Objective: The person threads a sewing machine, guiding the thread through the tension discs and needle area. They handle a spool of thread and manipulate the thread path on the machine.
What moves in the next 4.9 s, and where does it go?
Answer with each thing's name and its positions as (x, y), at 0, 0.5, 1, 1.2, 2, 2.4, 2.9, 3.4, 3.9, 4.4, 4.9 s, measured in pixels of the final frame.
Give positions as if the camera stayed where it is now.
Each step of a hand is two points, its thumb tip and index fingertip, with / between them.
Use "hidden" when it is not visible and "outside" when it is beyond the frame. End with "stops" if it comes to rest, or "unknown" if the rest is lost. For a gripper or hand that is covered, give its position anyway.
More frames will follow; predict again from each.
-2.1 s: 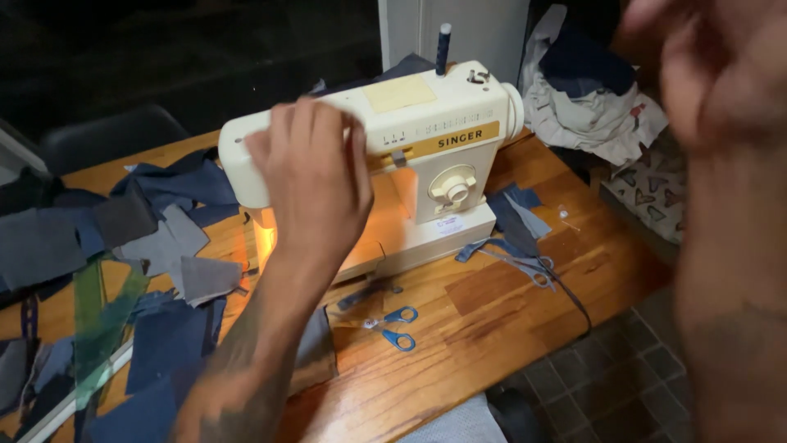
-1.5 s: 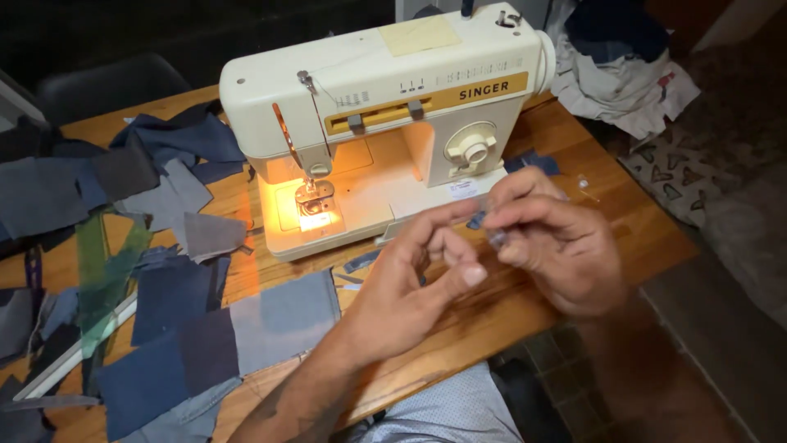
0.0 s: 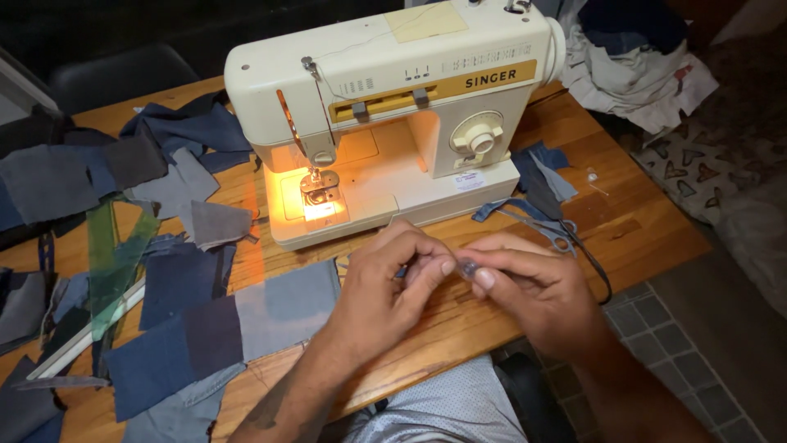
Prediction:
small bobbin with dark thread: (469, 268) (472, 254) (460, 274) (481, 218) outside (511, 6) (520, 2) stops
left hand: (452, 260)/(449, 262) (458, 272)/(457, 275) (456, 257)/(448, 257) (468, 251)/(464, 251) (459, 142)/(455, 143) (453, 140)/(452, 143) (424, 80)/(420, 101) (387, 178)/(376, 176) (389, 136)/(381, 142) (386, 82)/(383, 99) (411, 111)/(407, 87)
right hand: (474, 273)/(459, 258) (470, 270)/(470, 242) (460, 287)/(456, 266) (481, 237)/(479, 214) (519, 4)/outside (535, 8)/(501, 6) (583, 6)/outside outside outside (561, 141)/(555, 116) (556, 177)/(543, 153)

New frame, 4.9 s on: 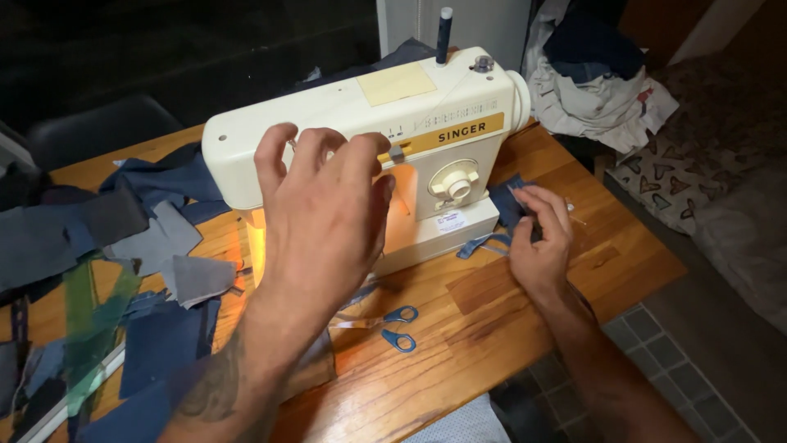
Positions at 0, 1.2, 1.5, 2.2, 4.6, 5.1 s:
left hand: (385, 173)/(378, 151) (319, 176)/(354, 131) (310, 167)/(341, 129) (322, 137)/(340, 136) (199, 116)/(201, 92) (179, 108)/(167, 89)
right hand: (533, 213)/(518, 191) (511, 164)/(502, 137) (502, 159)/(490, 131) (478, 66)/(487, 45) unknown

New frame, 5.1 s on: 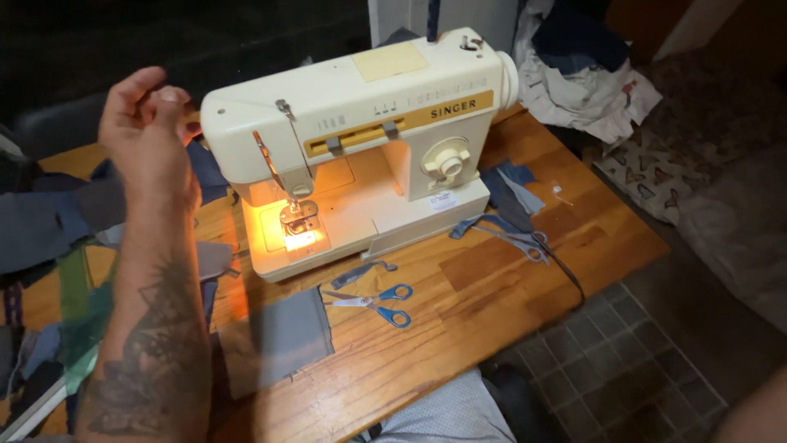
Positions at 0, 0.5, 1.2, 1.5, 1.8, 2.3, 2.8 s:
small bobbin with dark thread: hidden (479, 295) (391, 357) (392, 350) (396, 347) (382, 377) hidden
left hand: (174, 93)/(161, 74) (457, 321)/(446, 231) (381, 404)/(377, 383) (369, 393)/(364, 373) (375, 381)/(376, 369) (358, 371)/(363, 370) (377, 357)/(379, 344)

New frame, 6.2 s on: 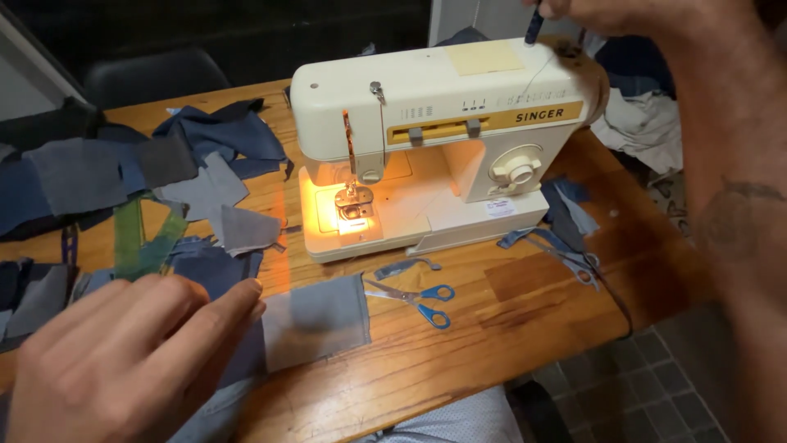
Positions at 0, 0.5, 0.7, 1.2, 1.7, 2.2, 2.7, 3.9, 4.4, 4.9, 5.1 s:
navy thread spool: hidden hidden hidden (311, 196) (362, 273) (399, 293) (427, 420) (453, 356) (449, 379) (462, 341) (472, 317)
left hand: (242, 300)/(239, 295) (271, 334)/(254, 285) (239, 212)/(206, 157) (313, 245)/(339, 220) (382, 320)/(376, 251) (380, 342)/(382, 343) (396, 358)/(393, 365) (422, 383)/(421, 387) (439, 342)/(437, 349) (446, 364)/(446, 373) (445, 368)/(446, 369)

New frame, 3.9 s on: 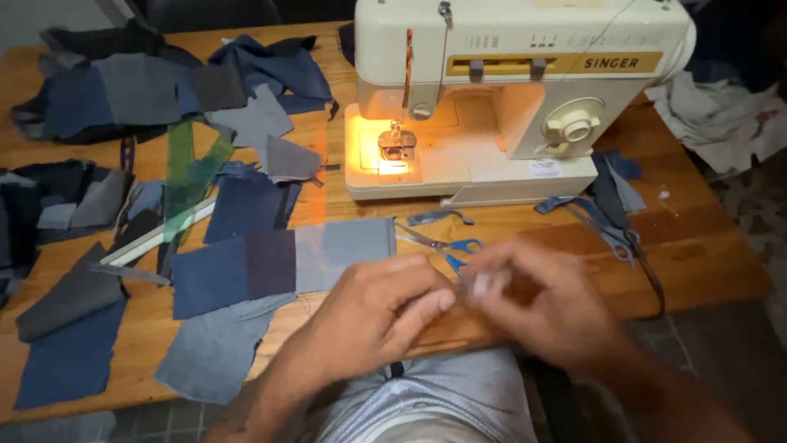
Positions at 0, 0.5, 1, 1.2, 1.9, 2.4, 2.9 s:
navy thread spool: (477, 285) (471, 305) (489, 272) (500, 256) (492, 307) (523, 253) (544, 340)
left hand: (448, 296)/(444, 303) (470, 259)/(465, 270) (473, 284)/(470, 295) (470, 288)/(471, 292) (472, 296)/(478, 297) (490, 285)/(486, 291) (523, 254)/(518, 259)
right hand: (474, 292)/(469, 275) (494, 310)/(503, 275) (507, 284)/(542, 257) (490, 265)/(501, 245) (520, 318)/(537, 325) (541, 256)/(544, 278) (583, 344)/(585, 330)

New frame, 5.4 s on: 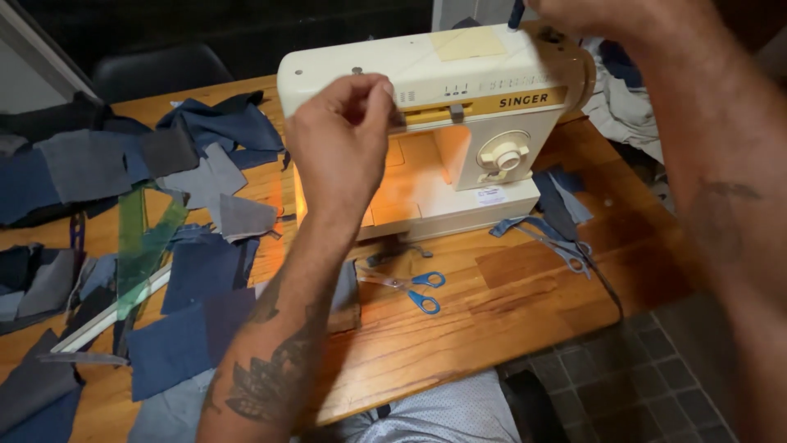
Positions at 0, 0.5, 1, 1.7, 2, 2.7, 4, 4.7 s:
left hand: (382, 87)/(387, 83) (337, 54)/(344, 55) (346, 67)/(342, 67) (352, 75)/(350, 68) (342, 74)/(353, 69) (361, 96)/(357, 66) (370, 88)/(367, 78) (367, 93)/(366, 82)

